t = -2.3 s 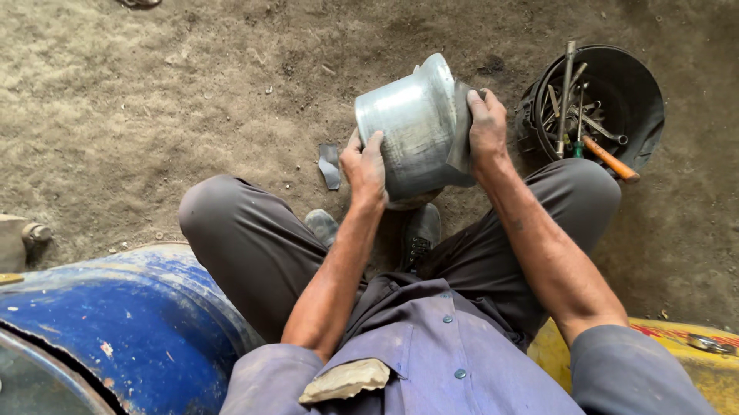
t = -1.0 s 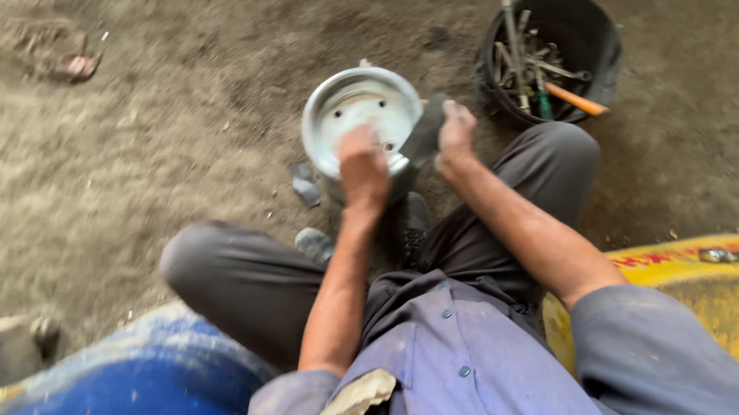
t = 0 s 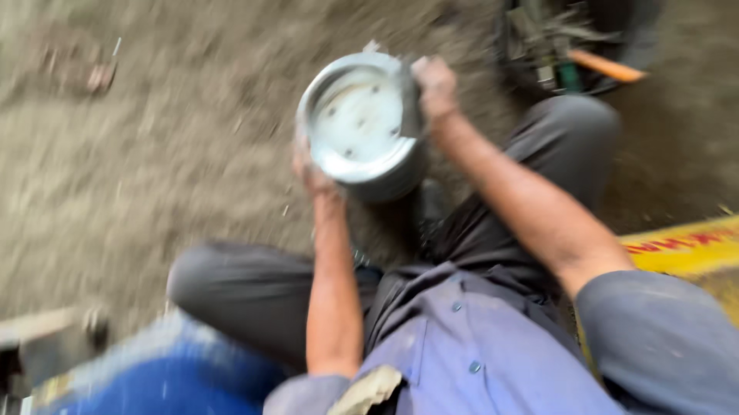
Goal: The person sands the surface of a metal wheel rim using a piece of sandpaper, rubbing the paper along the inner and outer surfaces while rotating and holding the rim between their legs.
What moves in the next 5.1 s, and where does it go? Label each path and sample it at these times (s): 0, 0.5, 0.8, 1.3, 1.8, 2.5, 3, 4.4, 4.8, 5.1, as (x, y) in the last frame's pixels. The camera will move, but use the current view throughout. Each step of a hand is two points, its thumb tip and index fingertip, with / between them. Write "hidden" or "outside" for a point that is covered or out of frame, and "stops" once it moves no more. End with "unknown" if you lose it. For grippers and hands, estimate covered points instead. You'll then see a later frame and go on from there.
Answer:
silver metal wheel rim: (363, 124) (351, 113) (350, 115) (350, 119) (338, 134) (342, 135) (340, 136) (340, 132) (349, 134) (348, 131)
dark gray sandpaper sheet: (410, 101) (397, 79) (394, 79) (394, 89) (339, 110) (326, 99) (321, 93) (351, 103) (361, 94) (380, 122)
left hand: (302, 137)/(306, 119) (296, 144)/(314, 132) (296, 144)/(313, 130) (291, 145)/(312, 134) (292, 133)/(271, 124) (318, 126)/(281, 105) (306, 133)/(280, 104) stops
right hand: (418, 58)/(414, 66) (407, 39)/(392, 41) (405, 38)/(390, 41) (404, 43)/(399, 52) (350, 131)/(340, 78) (352, 103)/(328, 92) (348, 95)/(334, 89) (367, 106)/(354, 100) (370, 93)/(362, 88) (399, 124)/(373, 124)

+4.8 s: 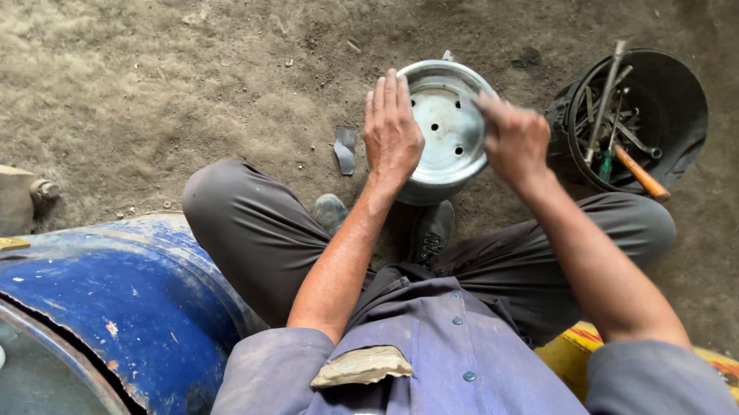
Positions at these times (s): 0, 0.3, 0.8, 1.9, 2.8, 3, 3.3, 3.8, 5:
dark gray sandpaper sheet: (471, 103) (474, 135) (492, 115) (488, 130) (480, 160) (474, 167) (422, 158) (382, 143) (467, 93)
left hand: (399, 110)/(395, 71) (403, 111)/(396, 70) (401, 114)/(394, 74) (392, 103)/(379, 73) (382, 102)/(373, 77) (382, 100)/(373, 74) (340, 85)/(381, 73) (321, 95)/(382, 78) (387, 114)/(374, 89)
right hand: (482, 106)/(474, 99) (489, 145)/(465, 133) (506, 123)/(487, 98) (497, 134)/(482, 117) (458, 167)/(439, 151) (462, 174)/(446, 155) (408, 170)/(389, 152) (393, 158)/(374, 137) (488, 108)/(477, 83)

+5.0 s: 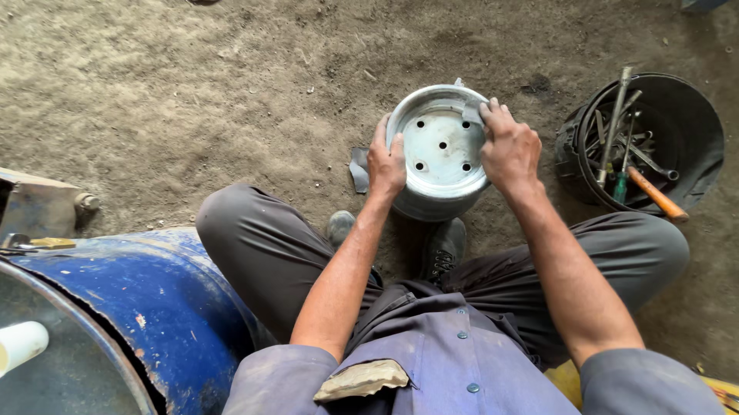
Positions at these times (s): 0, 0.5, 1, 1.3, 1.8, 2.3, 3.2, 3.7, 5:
dark gray sandpaper sheet: (473, 112) (492, 133) (490, 106) (498, 144) (493, 144) (490, 138) (508, 123) (489, 126) (495, 117)
left hand: (398, 134)/(387, 114) (402, 131)/(387, 107) (420, 130)/(412, 96) (425, 131)/(413, 97) (426, 131)/(412, 97) (428, 130)/(413, 94) (506, 153)/(492, 107) (485, 138)/(489, 120) (474, 131)/(497, 108)
right hand: (495, 124)/(482, 103) (500, 140)/(489, 121) (508, 123)/(497, 106) (506, 164)/(508, 137) (503, 166)/(502, 138) (502, 139)/(494, 122) (530, 110)/(514, 100) (525, 117)/(506, 109) (517, 124)/(517, 103)

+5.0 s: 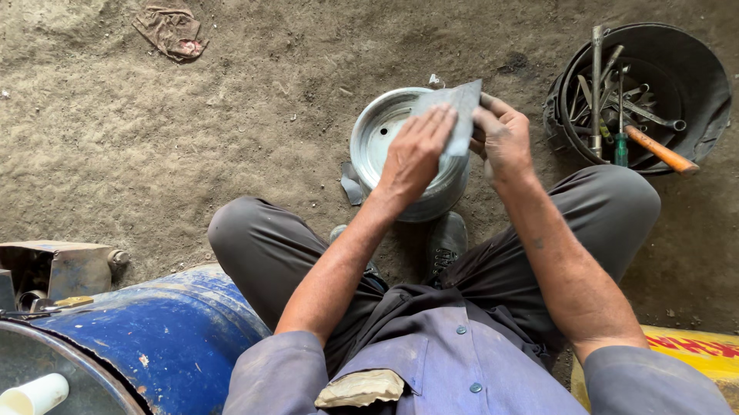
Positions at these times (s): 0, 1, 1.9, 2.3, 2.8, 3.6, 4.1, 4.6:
dark gray sandpaper sheet: (453, 113) (368, 98) (342, 149) (377, 96) (355, 176) (365, 182) (363, 111) (366, 100)
left hand: (432, 132)/(450, 104) (367, 102)/(371, 88) (346, 172)/(347, 149) (362, 109)/(378, 94) (352, 203)/(363, 174) (368, 199)/(375, 181) (352, 125)/(369, 111) (354, 121)/(369, 112)
right hand: (477, 115)/(476, 93) (441, 141)/(463, 113) (442, 142)/(468, 114) (440, 139)/(453, 113) stops

